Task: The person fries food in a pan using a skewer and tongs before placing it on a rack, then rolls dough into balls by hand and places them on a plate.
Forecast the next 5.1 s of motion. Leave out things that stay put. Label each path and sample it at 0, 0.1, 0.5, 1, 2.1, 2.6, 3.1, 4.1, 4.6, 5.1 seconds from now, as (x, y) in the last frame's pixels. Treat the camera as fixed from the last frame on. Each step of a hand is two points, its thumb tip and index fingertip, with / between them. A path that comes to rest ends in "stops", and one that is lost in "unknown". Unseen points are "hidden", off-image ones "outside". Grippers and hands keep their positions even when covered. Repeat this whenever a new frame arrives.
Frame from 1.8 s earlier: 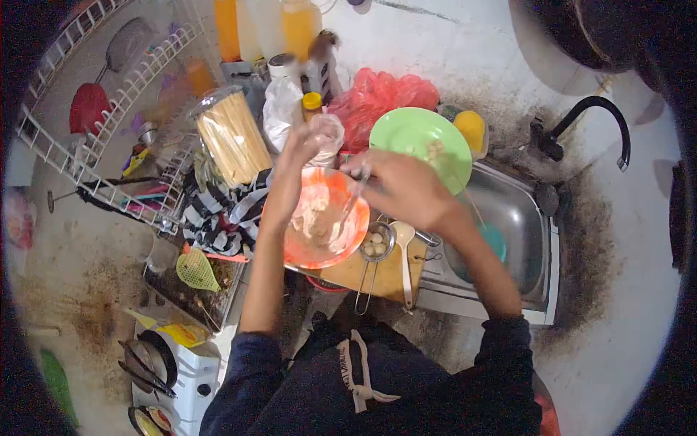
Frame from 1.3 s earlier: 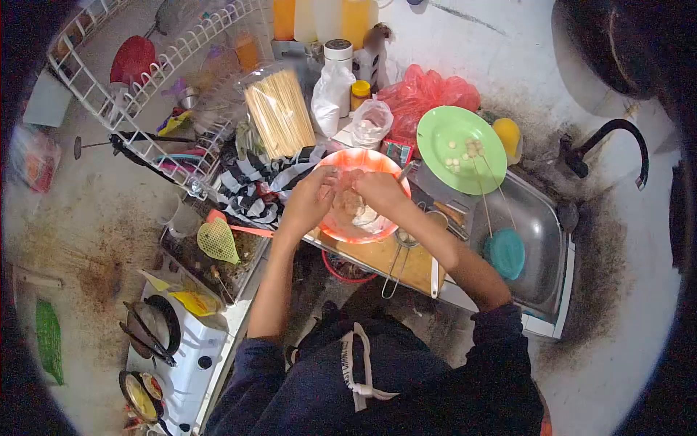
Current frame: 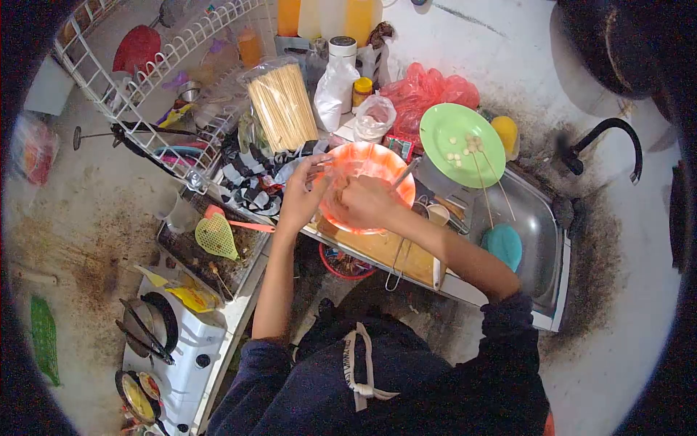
metal spoon: (402, 178) (402, 178) (402, 178) (384, 199) (409, 168) (409, 168) (409, 168) (409, 168) (401, 171) (391, 175)
small dough ball: hidden hidden hidden hidden (378, 174) (362, 182) (304, 185) (301, 190) (331, 187) (329, 186)
left hand: (330, 176)/(328, 157) (327, 177)/(326, 158) (328, 177)/(327, 158) (340, 181)/(337, 164) (352, 179)/(350, 170) (335, 151)/(349, 141) (283, 156)/(289, 142) (283, 163)/(290, 148) (317, 159)/(322, 150) (320, 158)/(320, 144)
right hand: (350, 205)/(352, 200) (350, 195)/(351, 191) (345, 200)/(350, 197) (388, 204)/(387, 195) (381, 181)/(382, 169) (362, 193)/(356, 183) (360, 197)/(358, 181) (353, 190)/(353, 183) (371, 193)/(375, 179) (384, 204)/(387, 194)

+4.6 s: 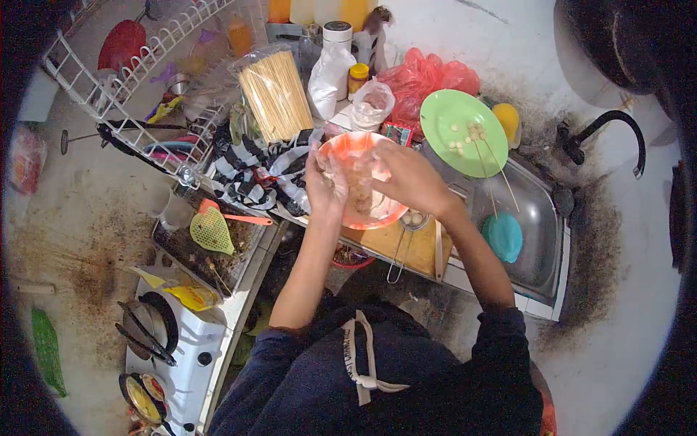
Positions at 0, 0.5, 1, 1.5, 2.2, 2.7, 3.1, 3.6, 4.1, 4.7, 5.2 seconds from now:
metal spoon: (401, 161) (391, 165) (353, 164) (377, 153) stops
small dough ball: (329, 178) (327, 177) (329, 178) (329, 177) (348, 187) hidden hidden hidden hidden hidden hidden
left hand: (313, 150)/(319, 139) (316, 148)/(316, 133) (318, 149)/(321, 136) (314, 151)/(323, 136) (328, 154)/(337, 149) (351, 154)/(368, 126) (351, 169)/(376, 137) (360, 162)/(378, 136) (363, 158)/(381, 131) (364, 159)/(399, 142) (340, 156)/(378, 132)
right hand: (372, 185)/(375, 169) (385, 194)/(387, 184) (370, 194)/(373, 184) (383, 188)/(384, 182) (363, 205)/(361, 192) (348, 165)/(359, 134) (353, 192)/(349, 149) (364, 195)/(378, 147) (422, 173)/(413, 123) (334, 231)/(331, 169) (328, 226)/(330, 168)

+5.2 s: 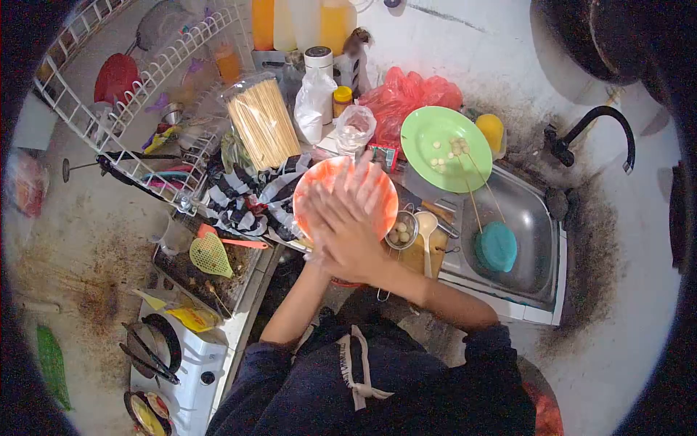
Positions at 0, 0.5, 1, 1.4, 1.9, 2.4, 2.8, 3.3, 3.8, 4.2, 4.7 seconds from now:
small dough ball: hidden hidden (374, 223) (374, 228) (387, 225) (392, 218) (460, 153) hidden hidden hidden (437, 149)
left hand: (319, 184)/(355, 158) (309, 180)/(344, 155) (331, 204)/(347, 159) (330, 210)/(345, 154) (344, 206)/(370, 161) (366, 194)/(381, 165) (432, 122)/(457, 112) (416, 81)/(420, 78) (429, 107)/(435, 103) (408, 94)/(414, 87) (394, 92)/(397, 85)
right hand: (312, 251)/(310, 197) (327, 225)/(342, 171) (383, 207)/(396, 142) (406, 204)/(401, 157) (423, 198)/(423, 146) (393, 192)/(428, 134) (466, 117)/(488, 77) (437, 106)/(439, 86) (438, 102)/(438, 85) (441, 120)/(431, 100) (453, 124)/(430, 120)

